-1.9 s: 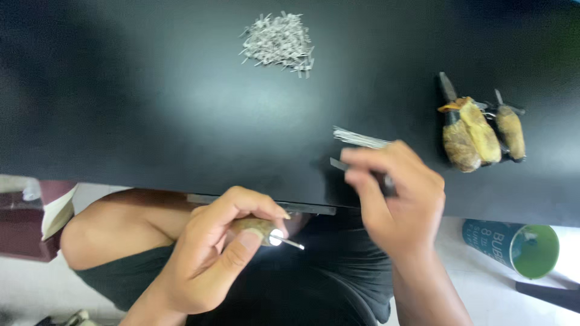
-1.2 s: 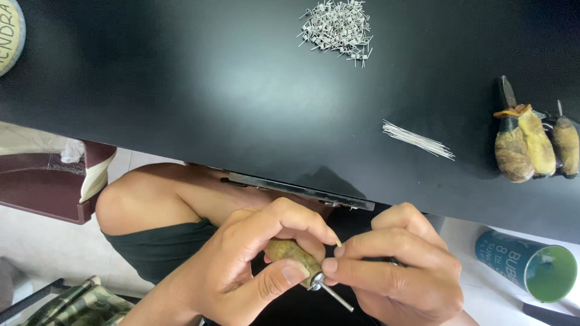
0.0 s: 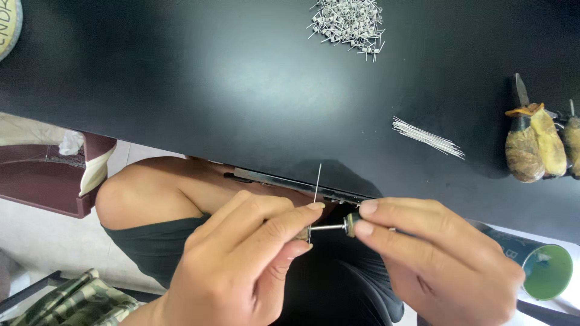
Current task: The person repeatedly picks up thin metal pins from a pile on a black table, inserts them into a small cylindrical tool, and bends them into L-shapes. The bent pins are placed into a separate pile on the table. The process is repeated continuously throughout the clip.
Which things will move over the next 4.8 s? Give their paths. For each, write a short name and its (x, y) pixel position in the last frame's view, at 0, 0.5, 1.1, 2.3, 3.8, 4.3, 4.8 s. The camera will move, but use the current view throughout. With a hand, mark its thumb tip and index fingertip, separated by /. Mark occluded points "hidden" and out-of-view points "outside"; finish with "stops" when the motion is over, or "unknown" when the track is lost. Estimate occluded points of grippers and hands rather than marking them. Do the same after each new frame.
wooden-handled tool with metal rod: (302, 234) (321, 243) (325, 232) (306, 217) (300, 180) (326, 221) (320, 238)
small black cylindrical winding tool: (359, 225) (347, 239) (350, 227) (358, 215) (449, 150) (427, 188) (395, 243)
thin metal pin: (318, 186) (331, 265) (339, 254) (349, 209) (327, 92) stops
thin metal pin: hidden hidden hidden hidden hidden (350, 241) (332, 265)
left hand: (298, 233)/(316, 207) (311, 234)/(324, 223) (317, 215)/(337, 212) (312, 210)/(348, 201) (310, 182)/(319, 163) (334, 224)/(364, 194) (334, 244)/(363, 211)
right hand: (366, 221)/(356, 230) (338, 256)/(358, 240) (371, 245)/(361, 224) (381, 200)/(362, 239) (429, 126)/(429, 136) (360, 237)/(355, 243) (333, 249)/(339, 256)

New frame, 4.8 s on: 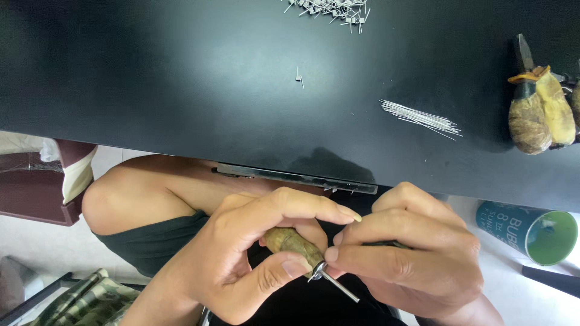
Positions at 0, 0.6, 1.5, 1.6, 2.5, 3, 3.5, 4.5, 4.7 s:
wooden-handled tool with metal rod: (297, 250) (305, 241) (317, 243) (317, 236) (312, 230) (309, 227) (278, 213) (264, 104) (255, 118)
small black cylindrical winding tool: (385, 244) (367, 232) (344, 234) (346, 234) (344, 221) (342, 217) (341, 208) (440, 128) (442, 135)
thin metal pin: (318, 271) (327, 181) (327, 272) (336, 251) (319, 233) (318, 226) (314, 217) (300, 64) (305, 61)
left hand: (310, 259)/(347, 212) (292, 221)/(323, 213) (305, 236)/(315, 230) (308, 232)/(307, 241) (296, 209)/(329, 206) (290, 202)/(326, 201) (285, 200)/(318, 188) (273, 107)/(267, 104) (266, 113)/(256, 107)
right hand: (319, 254)/(325, 261) (370, 234)/(372, 242) (364, 248)/(361, 236) (357, 247)/(353, 216) (358, 213)/(360, 219) (355, 207)/(357, 213) (321, 215)/(339, 192) (416, 110)/(415, 119) (421, 106)/(418, 119)

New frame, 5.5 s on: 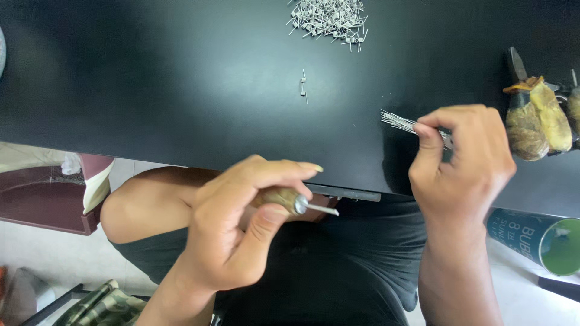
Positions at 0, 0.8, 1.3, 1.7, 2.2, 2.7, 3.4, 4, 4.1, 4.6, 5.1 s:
wooden-handled tool with metal rod: (281, 199) (297, 245) (299, 248) (292, 223) (291, 228) (291, 231) (318, 227) (320, 222) (297, 233) (290, 228) (287, 223)
small black cylindrical winding tool: (447, 143) (386, 241) (375, 224) (368, 212) (357, 214) (354, 225) (348, 227) (349, 219) (354, 223) (352, 218) (350, 211)
thin metal pin: (418, 127) (324, 260) (328, 250) (313, 172) (312, 190) (312, 198) (340, 260) (327, 194) (340, 224) (337, 219) (337, 215)
left hand: (280, 205)/(310, 173) (303, 256)/(342, 213) (305, 262)/(336, 219) (284, 214)/(309, 199) (285, 226)/(310, 207) (291, 233)/(312, 213) (305, 227)/(313, 230) (312, 218)/(319, 220) (316, 218)/(341, 207) (314, 205)/(339, 202) (300, 202)/(337, 194)
right hand: (431, 113)/(424, 127) (328, 246)/(328, 255) (335, 253)/(329, 249) (349, 224)/(362, 201) (361, 213)/(351, 222) (358, 220)/(353, 230) (352, 232)/(354, 212) (371, 230)/(358, 216) (378, 208)/(385, 243) (375, 204)/(375, 241) (374, 193)/(380, 237)

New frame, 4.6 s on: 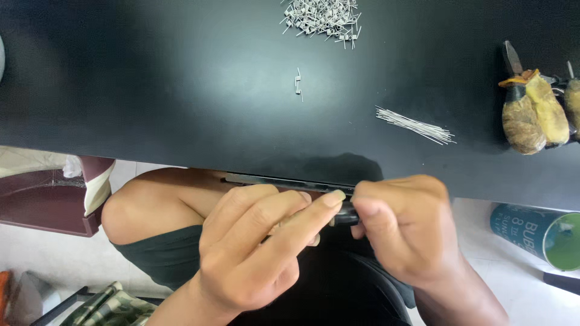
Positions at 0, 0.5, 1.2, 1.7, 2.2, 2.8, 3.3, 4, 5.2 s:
wooden-handled tool with metal rod: (283, 225) (280, 221) (281, 183) (260, 115) (271, 168) (300, 230) (296, 240) (291, 210) (307, 230)
small black cylindrical winding tool: (345, 215) (343, 208) (355, 173) (431, 135) (440, 135) (418, 176) (387, 233) (361, 208) (337, 224)
thin metal pin: (328, 216) (327, 211) (309, 173) (295, 78) stops
thin metal pin: hidden hidden hidden hidden (408, 114) (328, 244) (318, 257) (311, 157) (326, 185)
left hand: (306, 202)/(331, 199) (293, 200)/(329, 191) (293, 189)/(278, 160) (271, 108)/(260, 106) (281, 168)/(296, 140) (307, 236)/(344, 194) (305, 248)/(343, 209) (284, 199)/(309, 181) (300, 221)/(324, 205)
right hand: (367, 200)/(370, 237) (366, 189)/(374, 233) (348, 174)/(329, 152) (407, 114)/(406, 122) (424, 105)/(418, 119) (331, 235)/(335, 242) (324, 241)/(323, 251) (343, 215)/(348, 197) (336, 226)/(340, 229)

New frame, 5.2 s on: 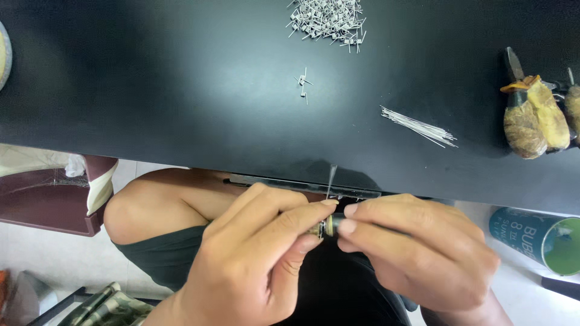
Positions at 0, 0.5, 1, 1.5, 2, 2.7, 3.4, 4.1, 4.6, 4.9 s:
wooden-handled tool with metal rod: (312, 230) (300, 234) (308, 221) (309, 214) (310, 207) (312, 200) (271, 97) (300, 199) (302, 232) (303, 232)
small black cylindrical winding tool: (341, 225) (360, 221) (349, 216) (346, 209) (344, 203) (347, 193) (428, 136) (430, 183) (404, 216) (388, 238)
thin metal pin: (330, 186) (325, 208) (323, 192) (322, 190) (323, 192) (325, 192) (297, 50) stops
thin metal pin: hidden hidden hidden hidden hidden hidden hidden (380, 181) (325, 252) (330, 247)
left hand: (306, 221)/(329, 206) (318, 216)/(335, 219) (316, 213)/(326, 213) (305, 201)/(321, 207) (299, 196)/(304, 209) (304, 203)/(298, 223) (279, 101)/(270, 95) (307, 199)/(331, 161) (311, 238)/(344, 188) (313, 246)/(343, 194)
right hand: (339, 226)/(343, 229) (376, 233)/(364, 225) (367, 231)/(360, 220) (366, 221)/(359, 213) (364, 215)/(349, 201) (359, 192)/(333, 206) (405, 120)/(405, 121) (390, 162)/(393, 184) (348, 223)/(334, 241) (347, 227)/(338, 239)

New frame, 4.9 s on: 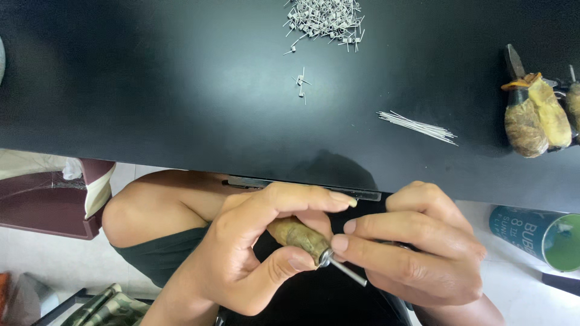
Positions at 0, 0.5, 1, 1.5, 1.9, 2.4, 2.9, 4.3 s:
wooden-handled tool with metal rod: (302, 240) (294, 209) (296, 223) (313, 239) (297, 226) (293, 227) (292, 223) (279, 168)
small black cylindrical winding tool: (388, 243) (364, 208) (355, 216) (347, 230) (352, 218) (351, 217) (351, 212) (387, 154)
thin metal pin: (330, 253) (313, 165) (315, 183) (329, 270) (327, 244) (325, 237) (326, 227) (305, 158)
left hand: (312, 255)/(342, 200) (287, 201)/(312, 181) (293, 215)/(315, 199) (307, 236)/(320, 219) (323, 212)/(338, 200) (308, 213)/(339, 201) (309, 216)/(338, 198) (290, 166)/(284, 146)
right hand: (347, 232)/(338, 244) (348, 213)/(349, 193) (349, 210)/(349, 219) (346, 250)/(362, 231) (376, 223)/(363, 234) (379, 216)/(364, 241) (378, 217)/(370, 240) (378, 160)/(375, 147)

